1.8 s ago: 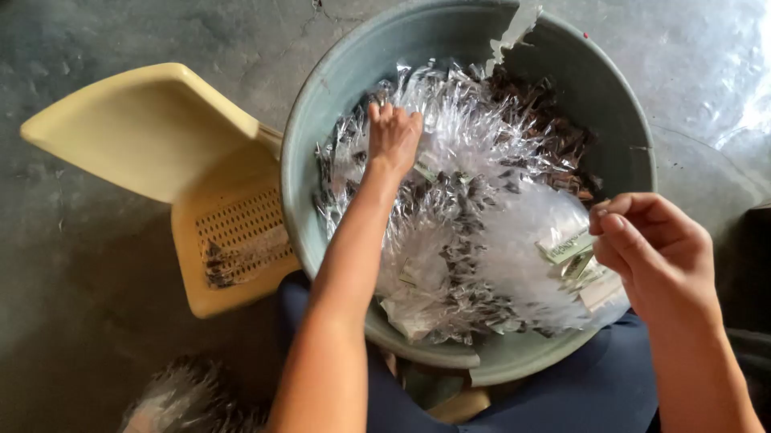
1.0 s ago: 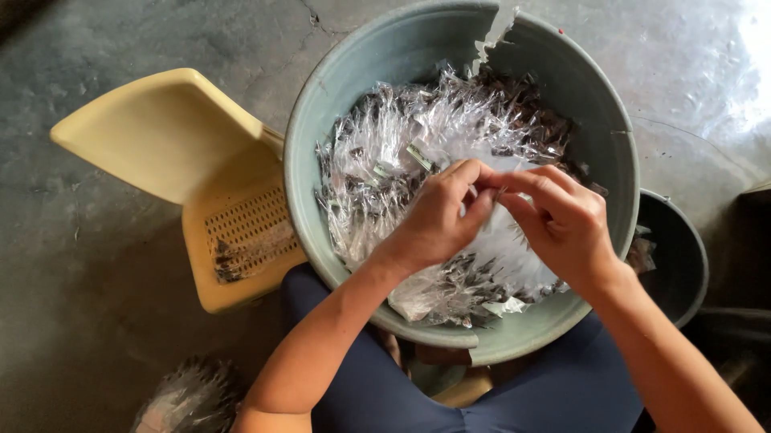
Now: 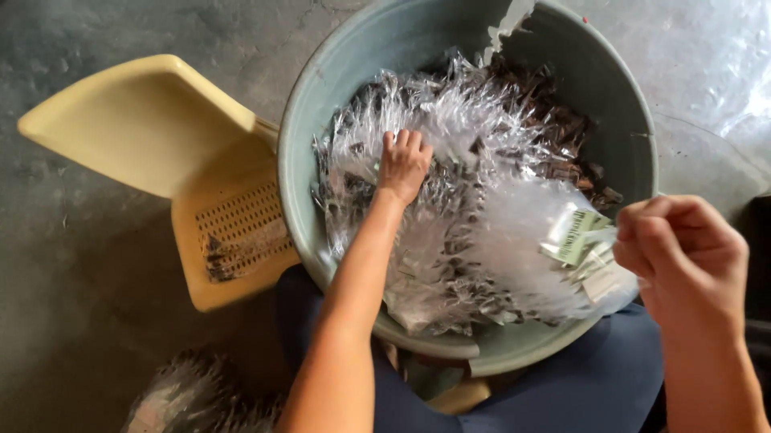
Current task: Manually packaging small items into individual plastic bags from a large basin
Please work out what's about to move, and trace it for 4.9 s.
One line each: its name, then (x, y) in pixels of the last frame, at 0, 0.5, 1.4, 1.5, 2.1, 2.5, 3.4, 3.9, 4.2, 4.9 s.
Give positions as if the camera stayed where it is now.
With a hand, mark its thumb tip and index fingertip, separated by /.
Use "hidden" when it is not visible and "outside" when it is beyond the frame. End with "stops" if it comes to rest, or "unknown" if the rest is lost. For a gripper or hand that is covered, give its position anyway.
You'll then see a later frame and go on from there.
bunch of clear labelled packets: (552, 250) (545, 241) (479, 251) (480, 254) (475, 261) (508, 252) (471, 251) (467, 215) (447, 228) (458, 223)
left hand: (420, 151)/(417, 154) (435, 127)/(434, 132) (478, 193)/(488, 188) (476, 194)/(481, 193) (461, 209)/(465, 215) (525, 246)/(513, 149) (463, 176)/(483, 166) (479, 197)/(487, 186) (482, 195)/(480, 196) (484, 190)/(487, 181)
right hand: (646, 222)/(645, 221) (626, 203)/(619, 196) (487, 191)/(481, 186) (485, 195)/(478, 187) (498, 206)/(490, 207) (535, 179)/(535, 178) (501, 192)/(497, 192) (516, 173)/(523, 166) (504, 202)/(499, 187) (506, 191)/(501, 196)

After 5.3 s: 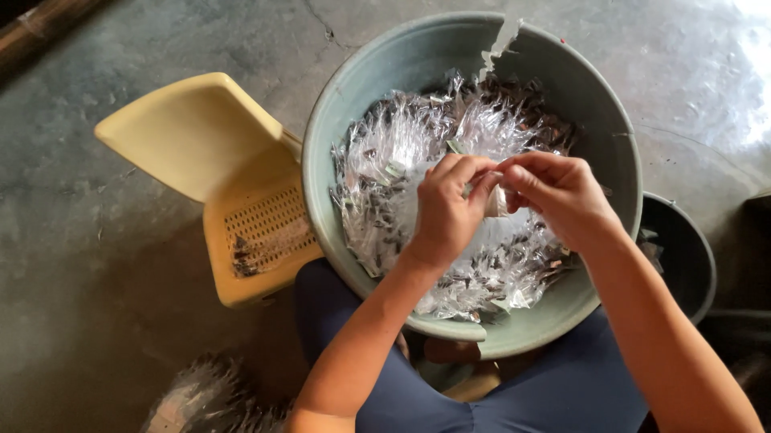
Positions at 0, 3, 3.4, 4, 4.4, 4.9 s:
bunch of clear labelled packets: (479, 216) hidden hidden outside stops
clear plastic tie strip: hidden hidden (643, 227) (582, 206) (476, 217) (468, 250)
right hand: (509, 170)/(503, 170) (604, 250)/(604, 247) (645, 256)/(651, 249) (661, 197)/(659, 193) (557, 221)/(577, 190) (478, 249)/(475, 245)

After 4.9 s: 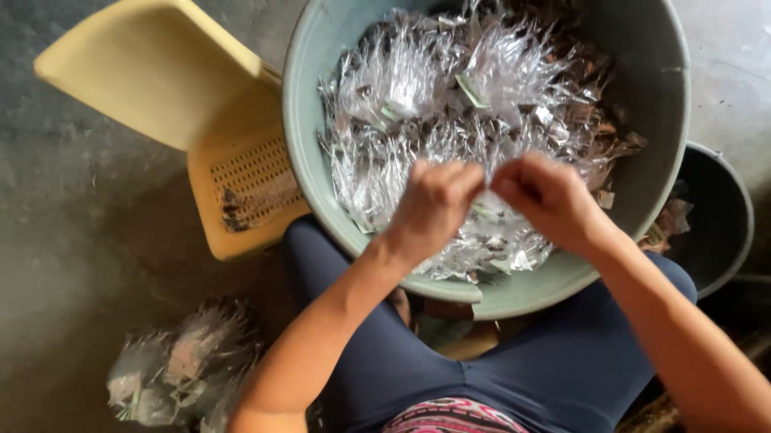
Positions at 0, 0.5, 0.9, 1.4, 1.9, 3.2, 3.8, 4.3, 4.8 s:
large grey-green plastic basin: (485, 126) (475, 116) (497, 160) (488, 148) (474, 145) stops
clear plastic tie strip: (487, 186) (667, 156) (720, 169) (672, 142) (541, 182) (548, 208) (519, 172) (504, 149) (505, 145)
bunch of clear labelled packets: hidden hidden hidden hidden hidden (437, 170) (450, 111) (491, 148) (498, 152)
left hand: (485, 180)/(482, 184) (425, 269)/(428, 270) (408, 308)/(429, 298) (461, 308)/(462, 297) (499, 212)/(515, 123) (427, 184)/(421, 196) (457, 128)/(452, 111) (499, 169)/(510, 132) (502, 151)/(513, 140)
right hand: (498, 185)/(496, 180) (632, 194)/(650, 205) (672, 218)/(701, 228) (662, 186)/(679, 186) (553, 198)/(541, 187) (547, 185)/(549, 178) (521, 144)/(523, 140) (509, 138)/(509, 142) (508, 143)/(511, 144)

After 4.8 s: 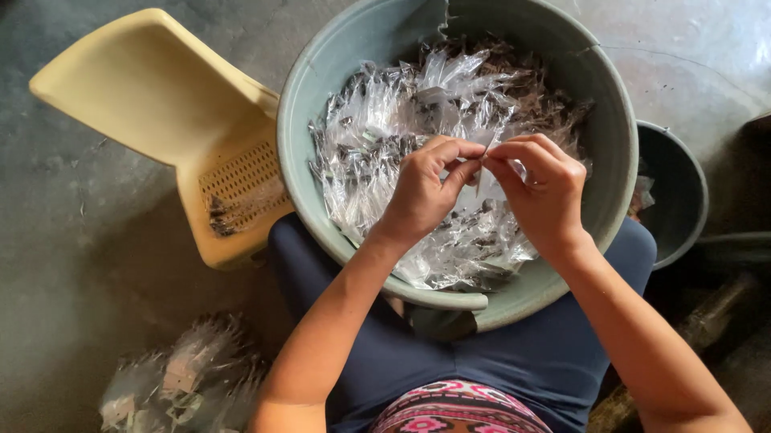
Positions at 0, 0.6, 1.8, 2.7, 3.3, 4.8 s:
clear plastic tie strip: (485, 156) (472, 145) (560, 182) (646, 199) (489, 131) (516, 155)
bunch of clear labelled packets: (479, 162) (466, 155) (515, 188) (566, 206) (489, 160) (515, 202)
left hand: (483, 161)/(492, 151) (353, 110)/(362, 100) (520, 158)/(527, 150) (453, 170)/(447, 176) (466, 144)/(459, 121) (506, 154)/(516, 147)
right hand: (488, 155)/(490, 155) (551, 168)/(547, 165) (631, 139)/(638, 142) (723, 164)/(711, 158) (491, 130)/(491, 128) (525, 151)/(526, 135)

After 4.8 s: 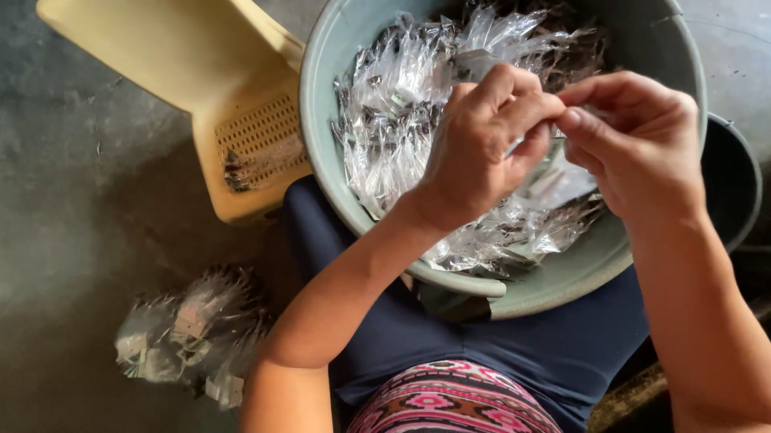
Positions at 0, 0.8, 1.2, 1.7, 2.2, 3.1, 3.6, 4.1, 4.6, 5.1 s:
clear plastic tie strip: (557, 120) (621, 101) (608, 91) hidden hidden (546, 91) (663, 97) (634, 74) (581, 92) (531, 109)
bunch of clear labelled packets: (548, 174) (559, 141) (547, 135) (487, 129) (476, 123) (534, 154) (581, 155) (572, 141) (501, 162) (538, 155)
left hand: (544, 119)/(558, 111) (433, 187)/(421, 201) (417, 103)/(415, 97) (471, 124)/(479, 94) (468, 111)/(487, 103) (542, 90)/(537, 92) (428, 190)/(428, 201) (436, 117)/(434, 108) (489, 124)/(506, 106) (497, 105)/(508, 106)
right hand: (569, 116)/(571, 98) (674, 61)/(674, 57) (584, 93)/(591, 77) (496, 98)/(499, 94) (494, 107)/(497, 98) (559, 90)/(561, 81) (704, 51)/(706, 50) (642, 81)/(651, 65) (515, 116)/(510, 117) (545, 130)/(553, 100)

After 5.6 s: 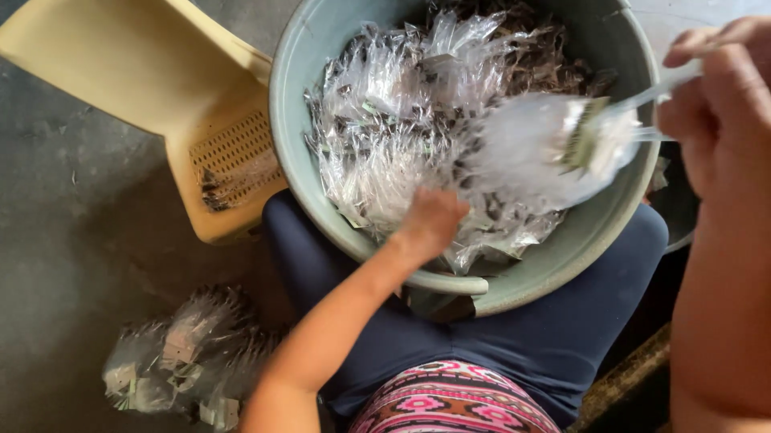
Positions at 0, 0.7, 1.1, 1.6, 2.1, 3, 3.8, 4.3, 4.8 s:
clear plastic tie strip: (651, 96) hidden hidden hidden hidden (637, 112) hidden hidden hidden
bunch of clear labelled packets: (548, 150) (531, 147) (506, 178) (480, 151) (486, 157) (555, 148) (476, 162) (480, 172) (511, 192)
left hand: (443, 216)/(453, 226) (423, 109)/(422, 98) (376, 91)/(354, 71) (471, 144)/(481, 116) (483, 131)/(483, 128) (493, 247)/(506, 240) (466, 161)/(473, 128) (466, 154)/(468, 148) (531, 139)/(532, 127)
right hand: (717, 59)/(716, 60) (539, 137)/(535, 127) (495, 156)/(491, 147) (490, 131)/(489, 128) (485, 134)/(483, 126) (694, 69)/(704, 66) (488, 136)/(479, 139) (482, 160)/(478, 144) (549, 141)/(544, 133)

